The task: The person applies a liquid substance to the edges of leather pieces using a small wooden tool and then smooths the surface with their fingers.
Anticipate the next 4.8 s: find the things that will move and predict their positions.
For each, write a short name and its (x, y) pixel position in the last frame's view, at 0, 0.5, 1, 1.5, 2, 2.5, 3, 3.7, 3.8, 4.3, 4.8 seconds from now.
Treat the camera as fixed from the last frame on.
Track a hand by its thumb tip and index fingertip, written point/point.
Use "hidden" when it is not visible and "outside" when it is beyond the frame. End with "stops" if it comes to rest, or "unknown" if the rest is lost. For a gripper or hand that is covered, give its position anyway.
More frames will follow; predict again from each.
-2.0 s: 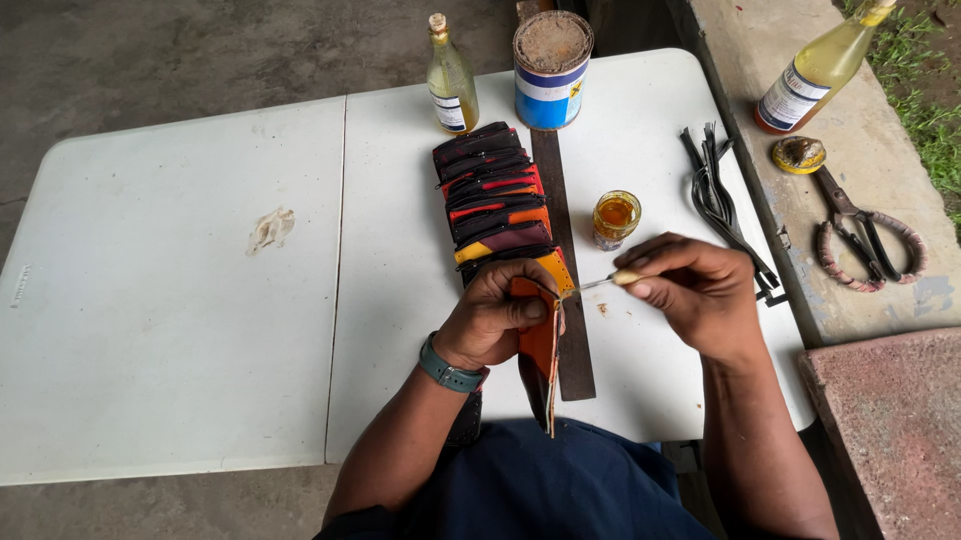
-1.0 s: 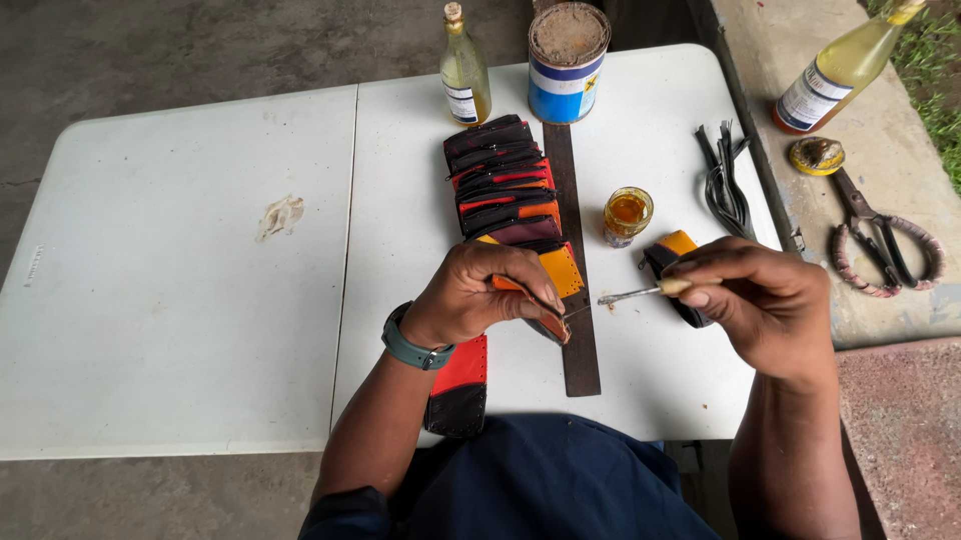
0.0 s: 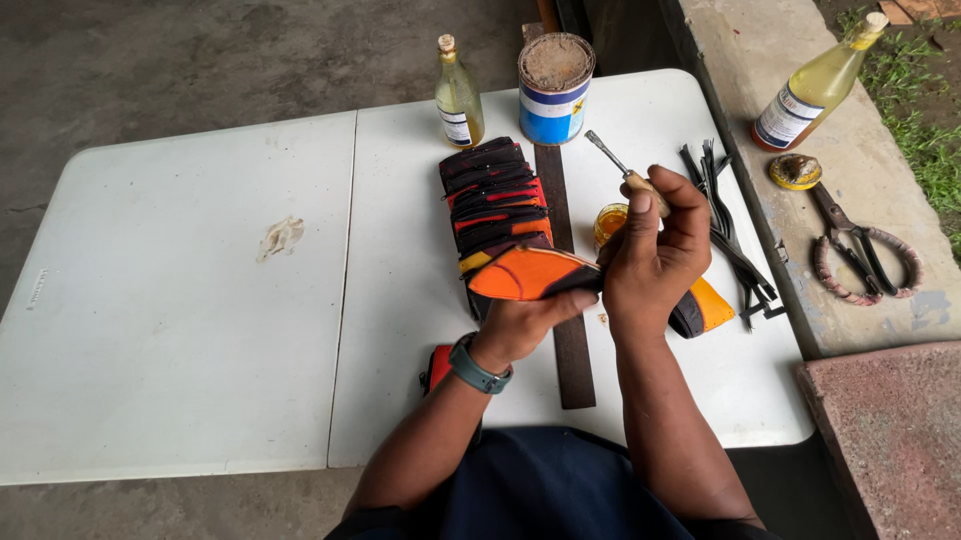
small wooden-handled metal tool: (626, 171) (610, 270) (595, 268) (589, 308) (590, 306) (587, 293) (599, 270) (633, 289) (617, 301) (747, 262) (746, 267)
orange and black leather pouch: (533, 274) (501, 249) (503, 255) (501, 253) (475, 255) (497, 257) (487, 258) (482, 254) (478, 262) (493, 258) (530, 311)
left hand: (585, 288)/(587, 268) (525, 271)/(525, 247) (525, 274)/(526, 249) (532, 297)/(537, 253) (521, 293)/(522, 241) (520, 282)/(522, 245) (515, 279)/(515, 247) (509, 288)/(514, 233) (519, 298)/(518, 238) (495, 281)/(507, 242) (526, 308)/(527, 276)
right hand: (642, 191)/(652, 182) (604, 293)/(610, 263) (602, 264)/(616, 280) (605, 318)/(602, 303) (624, 319)/(611, 297) (603, 308)/(602, 286) (612, 272)/(622, 276) (647, 296)/(662, 290) (626, 306)/(640, 301) (746, 267)/(761, 268) (740, 279)/(763, 276)

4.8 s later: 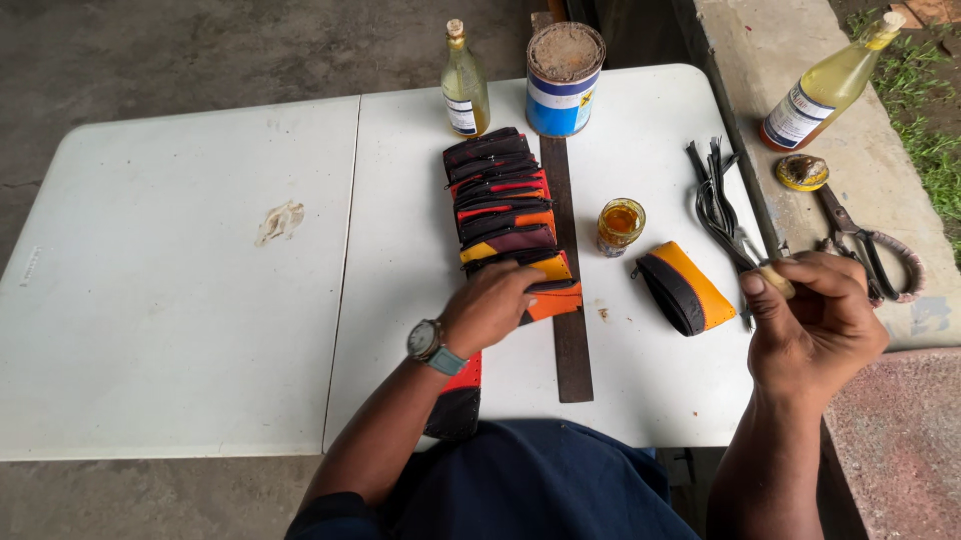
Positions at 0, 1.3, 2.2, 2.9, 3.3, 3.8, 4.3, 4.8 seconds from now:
small wooden-handled metal tool: (761, 267) (691, 197) (617, 296) (605, 327) (619, 332) (613, 329) (601, 339) (605, 324)
orange and black leather pouch: (541, 300) (554, 280) stops
red and black leather pouch with curved seam: (458, 393) (487, 334) (534, 343) (541, 314) stops
left hand: (534, 299)/(536, 267) (484, 302)/(485, 280) (541, 310)/(542, 294) (552, 337)/(552, 319) (549, 335)/(548, 319) (547, 344)/(546, 326) (550, 353)/(552, 334) (546, 340)/(546, 321)
right hand: (755, 278)/(778, 276) (714, 198)/(724, 183) (643, 299)/(645, 304) (640, 319)/(626, 305) (656, 333)/(657, 317) (646, 326)/(638, 313) (640, 307)/(615, 313) (641, 296)/(622, 306)

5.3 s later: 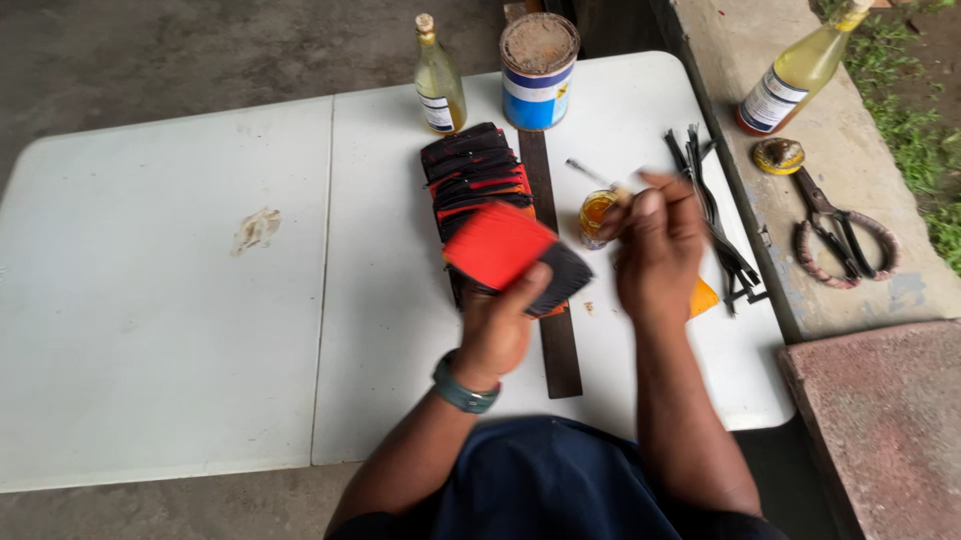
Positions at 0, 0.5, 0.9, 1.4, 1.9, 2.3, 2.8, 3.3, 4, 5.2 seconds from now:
small wooden-handled metal tool: (604, 181) (604, 199) (672, 197) (632, 262) (600, 271) (606, 294) (639, 299) (584, 295) (572, 296) (689, 246)
red and black leather pouch with curved seam: (517, 258) (453, 256) (470, 256) (509, 242) (496, 245) (494, 252) (485, 249) (483, 251) (489, 282) (532, 308)
left hand: (534, 268)/(527, 235) (480, 275)/(473, 239) (494, 275)/(490, 234) (521, 262)/(524, 243) (522, 267)/(514, 233) (530, 280)/(527, 231) (521, 278)/(516, 228) (511, 275)/(515, 234) (491, 309)/(500, 260) (526, 309)/(533, 280)
right hand: (651, 194)/(645, 179) (602, 185)/(618, 181) (693, 196)/(704, 187) (648, 280)/(655, 255) (625, 292)/(630, 284) (636, 303)/(626, 281) (666, 309)/(654, 290) (601, 304)/(617, 302) (586, 299)/(601, 294) (694, 269)/(702, 256)

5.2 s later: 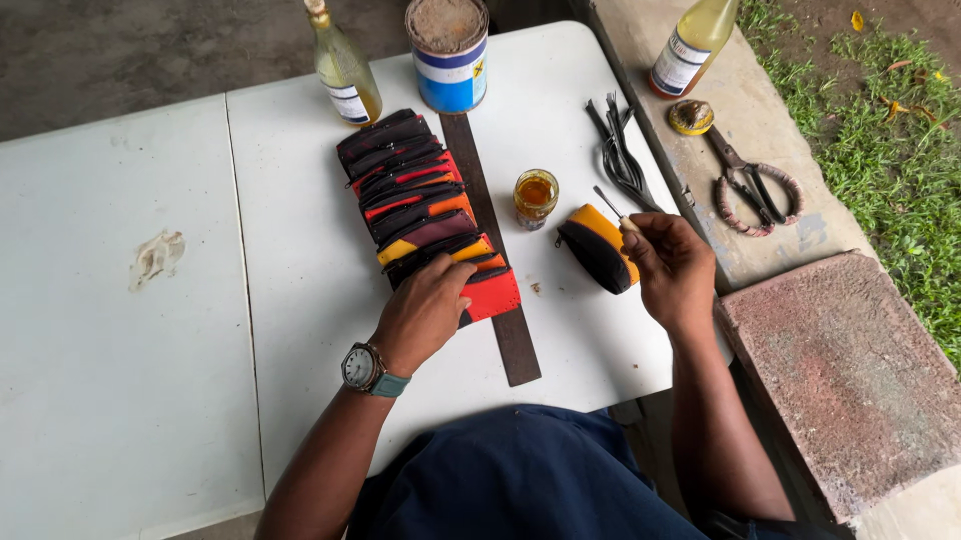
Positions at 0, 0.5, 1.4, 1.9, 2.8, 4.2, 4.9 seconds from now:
small wooden-handled metal tool: (619, 214) (582, 258) (522, 259) (432, 275) (410, 260) (458, 267) (561, 275)
scissors with wrapped handles: (748, 183) (748, 183) (748, 183) (748, 183) (710, 170) (643, 168) (643, 168)
glue-crusted yellow jar lid: (691, 117) (691, 117) (691, 117) (691, 117) (691, 117) (666, 221) (616, 252)
left hand: (469, 300)/(472, 269) (474, 286)/(475, 262) (528, 272)/(526, 287) (451, 276)/(452, 283) (416, 279)/(413, 270) (453, 290)/(452, 281) (558, 293)/(552, 292)
right hand: (625, 236)/(631, 222) (593, 284)/(610, 268) (577, 261)/(584, 250) (592, 245)/(595, 236) (722, 203)/(736, 162) (658, 239)/(680, 174) (596, 288)/(631, 252)

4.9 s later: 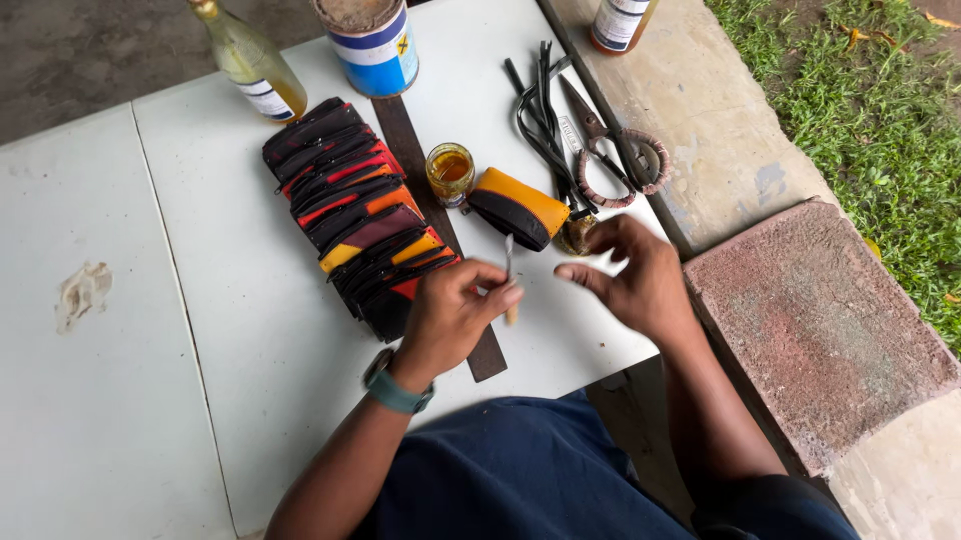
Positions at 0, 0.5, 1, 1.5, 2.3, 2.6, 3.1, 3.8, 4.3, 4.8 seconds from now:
small wooden-handled metal tool: (510, 279) (641, 148) (662, 57) (659, 73) stops
yellow and black leather pouch: (518, 208) (518, 208) (518, 208) (518, 208) (557, 193) (548, 195) (625, 232) (563, 236) (527, 273) (245, 303)
scissors with wrapped handles: (607, 144) (607, 144) (607, 144) (609, 141) (709, 145) stops
glue-crusted yellow jar lid: (578, 234) (578, 234) (578, 234) (578, 234) (578, 234) (613, 239) (640, 237) stops
left hand: (516, 292)/(512, 290) (618, 199)/(607, 196) (654, 212)/(638, 214) (616, 304)/(602, 298) (567, 271)/(556, 229) (573, 269)/(564, 236) (579, 286)/(566, 282) (503, 224)/(535, 217) (494, 259)/(506, 233) (272, 298)/(259, 280)
right hand: (558, 279)/(592, 238) (634, 170)/(658, 178) (645, 75)/(668, 70) (637, 167)/(637, 140) (638, 204)/(656, 180) (611, 258)/(621, 227) (638, 238)/(681, 159) (629, 245)/(560, 198) (546, 330)/(540, 227) (511, 274)/(552, 167)

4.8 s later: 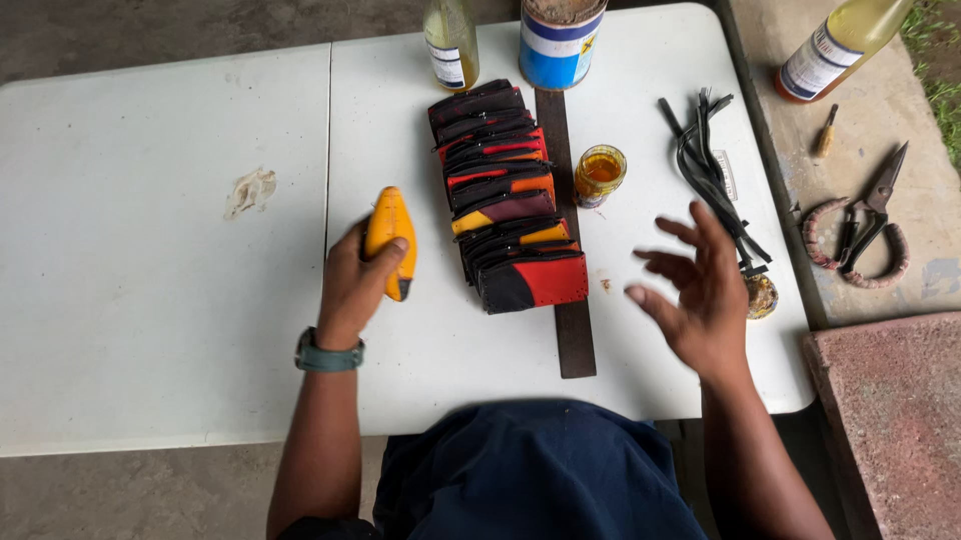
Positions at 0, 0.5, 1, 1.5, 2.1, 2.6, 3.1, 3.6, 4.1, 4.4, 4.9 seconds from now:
red and black leather pouch with curved seam: (535, 283) (535, 283) (535, 283) (517, 279) (470, 295) (482, 293) (482, 293) hidden hidden hidden hidden
small glass jar of amber glue: (598, 175) (618, 195) (632, 198) stops
stack of multicoloured leather pouches: (500, 192) (500, 192) (500, 192) (498, 193) (448, 206) stops
red and black leather pouch with straight seam: hidden hidden hidden hidden hidden (449, 130) (436, 81) (541, 265) (549, 274) (550, 282) (565, 294)
left hand: (401, 248)/(391, 230) (390, 248)/(353, 240) (474, 80)/(447, 101) (490, 117)/(464, 112) (445, 138)/(433, 147) (422, 122)/(430, 131) (396, 59)/(403, 85) (548, 269)/(540, 256) (547, 268)/(552, 265) (549, 273)/(554, 270) (565, 289)/(570, 281)
right hand: (627, 294)/(700, 205) (589, 220)/(655, 138) (581, 292)/(626, 207) (509, 281)/(542, 182) (463, 301)/(495, 194) (414, 160)/(437, 114) (448, 157)/(482, 106) (613, 234)/(692, 116) (632, 254)/(647, 201) (625, 256)/(638, 209) (656, 261)/(660, 207)

